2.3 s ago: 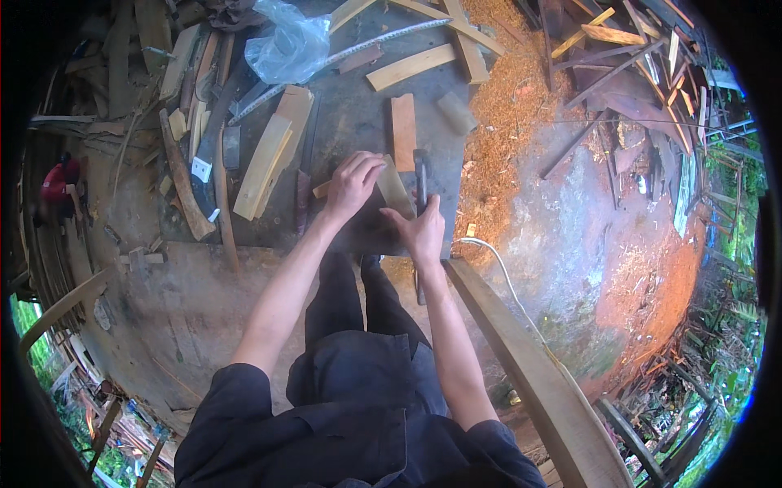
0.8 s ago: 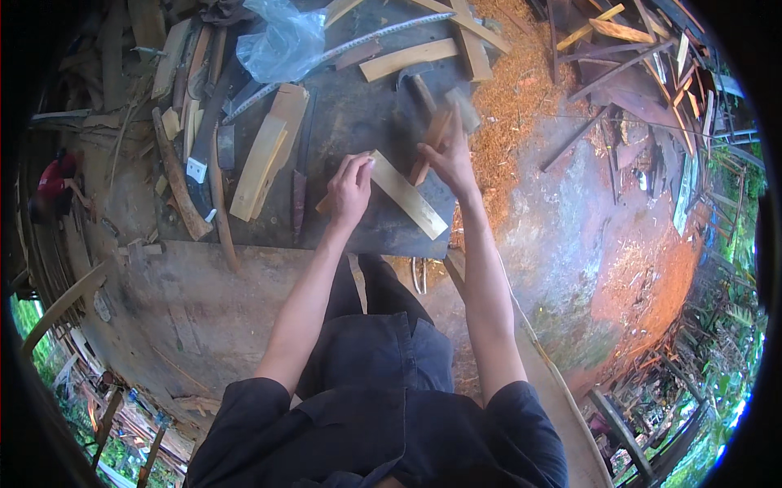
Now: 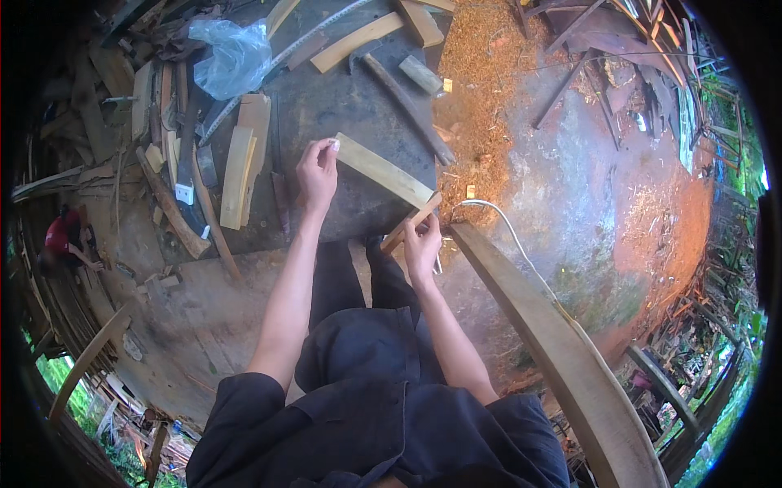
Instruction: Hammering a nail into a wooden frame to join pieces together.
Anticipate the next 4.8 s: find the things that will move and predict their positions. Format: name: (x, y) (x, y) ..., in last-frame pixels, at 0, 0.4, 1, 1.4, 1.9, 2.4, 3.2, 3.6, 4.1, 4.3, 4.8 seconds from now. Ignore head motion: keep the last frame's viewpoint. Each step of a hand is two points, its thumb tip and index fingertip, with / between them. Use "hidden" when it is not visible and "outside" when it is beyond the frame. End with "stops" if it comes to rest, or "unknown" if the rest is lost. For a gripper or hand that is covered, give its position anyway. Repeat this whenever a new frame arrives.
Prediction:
pale L-shaped wooden frame: (381, 171) (377, 170) (380, 169) (375, 171) (377, 173) (373, 168) (370, 162) (350, 153) (364, 145) (367, 143) (360, 137)
reddish-brown wooden block: (412, 222) (400, 224) (382, 225) (382, 225) (397, 228) (399, 216) (413, 180) (373, 155) (427, 190) (433, 213) (423, 174)
left hand: (334, 144)/(332, 141) (329, 143)/(328, 140) (335, 146)/(334, 142) (336, 148)/(335, 144) (337, 147)/(337, 143) (327, 149)/(324, 146) (332, 147)/(330, 144) (334, 146)/(332, 143) (319, 147)/(316, 146) (316, 145)/(313, 144) (309, 144)/(305, 143)
right hand: (408, 221)/(423, 208) (400, 213)/(412, 214) (403, 198)/(440, 192) (396, 204)/(423, 186) (403, 208)/(433, 186) (407, 189)/(430, 177) (385, 184)/(433, 157) (371, 174)/(389, 130) (425, 169)/(440, 165) (421, 200)/(437, 199) (410, 178)/(420, 177)

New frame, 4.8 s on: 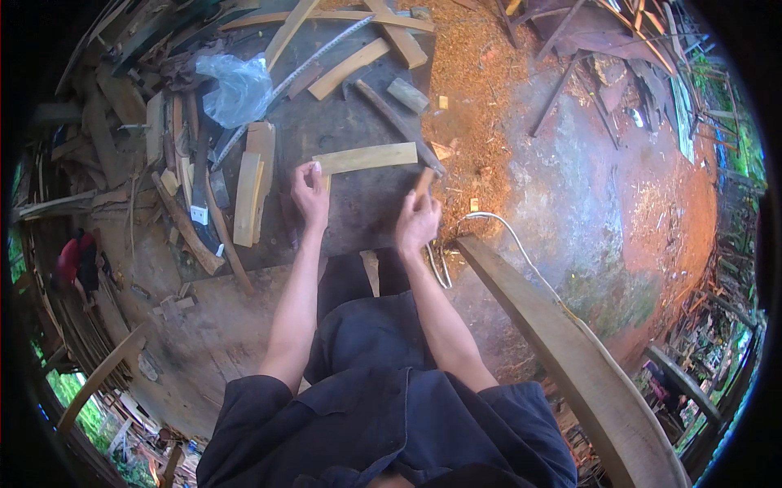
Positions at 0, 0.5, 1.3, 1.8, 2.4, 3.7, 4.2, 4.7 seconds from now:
claw hammer: (397, 123) (397, 123) (397, 123) (397, 123) (397, 123) (396, 110) (387, 152) (368, 191)
pale L-shaped wooden frame: (362, 157) (366, 166) (371, 172) (348, 169) (347, 171) (368, 167) (361, 167) (375, 167)
reddish-brown wooden block: (422, 188) (407, 189) (406, 188) (389, 189) (365, 191) stops
left hand: (315, 166)/(312, 165) (320, 166)/(319, 165) (329, 173)/(326, 168) (332, 176)/(328, 170) (335, 175)/(330, 168) (333, 169)/(331, 166) stops
right hand: (410, 193)/(420, 192) (399, 183)/(410, 180) (416, 188)/(431, 163) (360, 188)/(353, 147) (355, 181)/(339, 152) (397, 121)/(404, 104) (390, 164)/(390, 153) (376, 207)/(374, 192)

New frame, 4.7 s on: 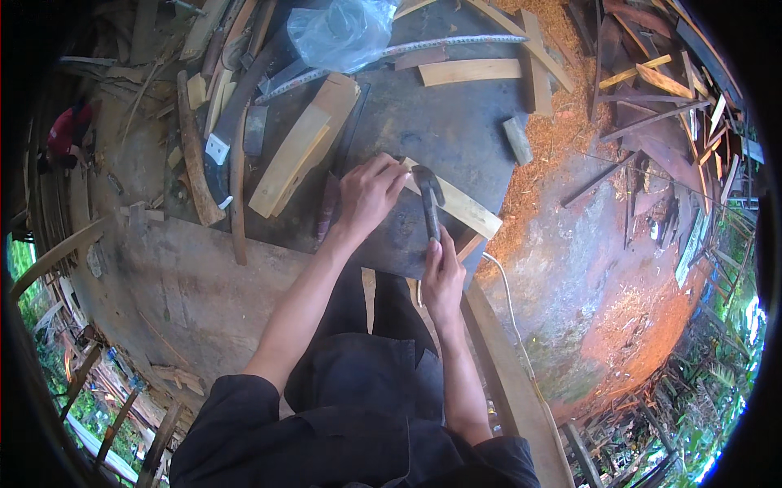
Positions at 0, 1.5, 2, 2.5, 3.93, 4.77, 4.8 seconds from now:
claw hammer: (433, 222) (423, 220) (452, 249) (452, 269) (441, 220) stops
pale L-shaped wooden frame: (452, 200) (446, 197) (425, 184) (438, 190) (424, 186) (447, 200) (452, 202)
right hand: (435, 244)/(437, 225) (428, 241)/(432, 222) (435, 264)/(441, 242) (434, 281)/(442, 257) (433, 250)/(442, 233) (431, 238)/(438, 228) (433, 239)/(439, 228)

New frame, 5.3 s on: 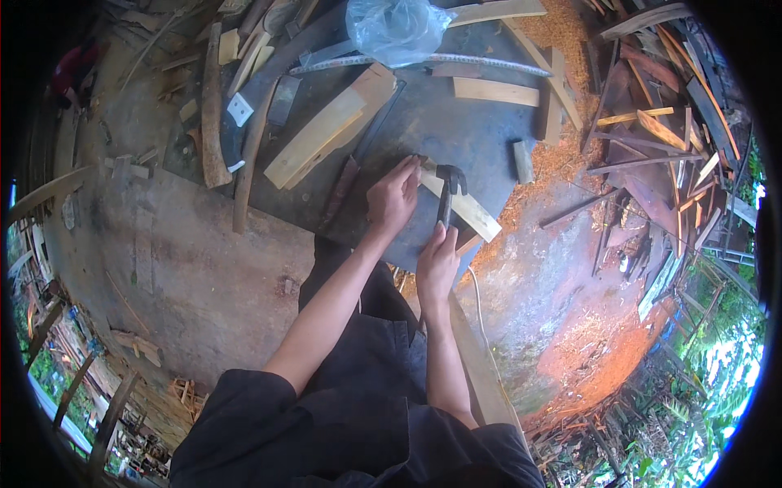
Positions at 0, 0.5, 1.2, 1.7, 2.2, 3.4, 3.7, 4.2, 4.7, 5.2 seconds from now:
claw hammer: (442, 217) (482, 260) (500, 282) (493, 273) (492, 273) (433, 272) (427, 267) (411, 259) (404, 274) (404, 277)
pale L-shaped wooden frame: (462, 203) (453, 198) (401, 205) (420, 165) stops
hand saw with white handle plate: (265, 73) (265, 73) (265, 73) (265, 73) (265, 73) (131, 224) (217, 316) (201, 288) (189, 252) hidden
left hand: (416, 169)/(416, 158) (407, 186)/(406, 159) (406, 182)/(397, 177) (397, 184)/(369, 170) (362, 159)/(351, 154) (176, 241)/(165, 246) (215, 284)/(216, 284) (215, 264)/(219, 268) (205, 241)/(207, 243) (226, 237)/(227, 238)
right hand: (439, 226)/(439, 234) (480, 266)/(473, 267) (499, 286)/(484, 288) (482, 277)/(476, 284) (483, 286)/(477, 287) (420, 276)/(418, 279) (411, 268)/(409, 271) (395, 265)/(394, 271) (391, 278)/(386, 282) (390, 280)/(387, 282)

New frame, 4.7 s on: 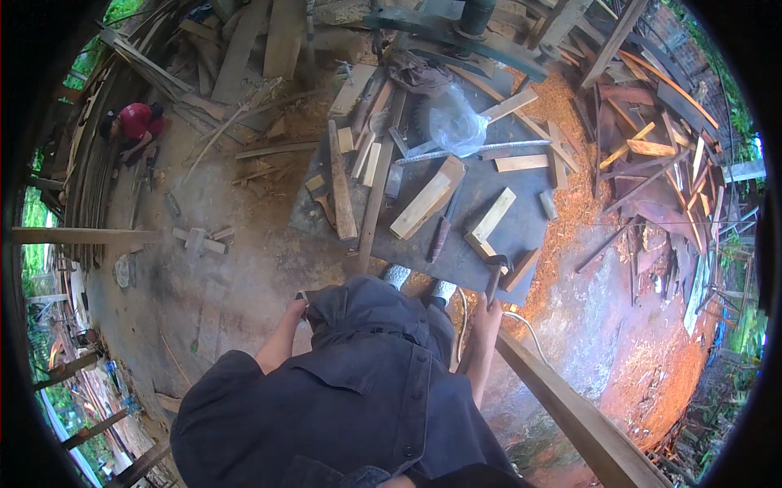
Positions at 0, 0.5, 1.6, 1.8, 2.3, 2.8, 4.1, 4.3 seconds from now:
claw hammer: (491, 290) (492, 291) (488, 288) (488, 289) (482, 288) (489, 305) (506, 386) (499, 392)
hand saw with white handle plate: (302, 300) hidden (308, 305) (311, 309) (304, 310) (195, 137) hidden hidden
left hand: (307, 299)/(308, 301) (326, 298)/(325, 299) (314, 311)/(315, 312) (317, 314)/(318, 315) (310, 304)/(309, 306) (213, 137)/(197, 138) (460, 217)/(457, 215) (474, 209)/(468, 200)
right hand: (483, 293)/(479, 300) (484, 294)/(480, 299) (480, 294)/(477, 301) (480, 294)/(477, 300) (474, 295)/(476, 298) (482, 310)/(482, 313) (504, 384)/(493, 392) (496, 390)/(485, 397)

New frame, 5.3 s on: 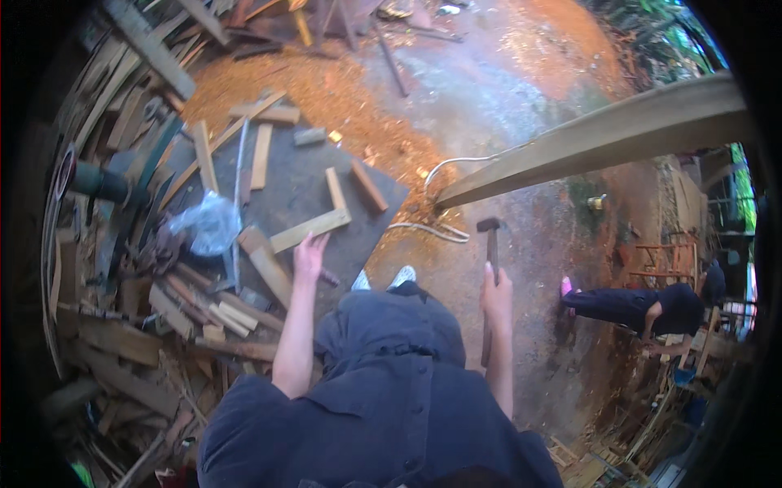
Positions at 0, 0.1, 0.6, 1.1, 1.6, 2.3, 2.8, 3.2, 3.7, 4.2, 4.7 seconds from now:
claw hammer: (492, 266) (483, 254) (397, 235) (393, 224) (402, 220) (384, 225) (388, 213) (385, 211) stops
pale L-shaped wooden frame: (313, 229) (323, 230) (322, 242) (338, 247) (338, 248) (339, 250) (339, 246) stops
left hand: (306, 231)/(311, 225) (302, 232)/(313, 228) (302, 262)/(302, 258) (327, 273)/(335, 271) (327, 272)/(332, 269) (327, 271)/(330, 269) (327, 268)/(331, 267) (325, 270)/(329, 269) (313, 270)/(317, 269) stops
right hand: (485, 265)/(483, 279) (475, 255)/(474, 268) (396, 240)/(406, 244) (393, 233)/(402, 232) (396, 232)/(403, 230) (385, 231)/(397, 227) (384, 222)/(397, 220) (383, 215)/(393, 219) (382, 219)/(392, 221) stops

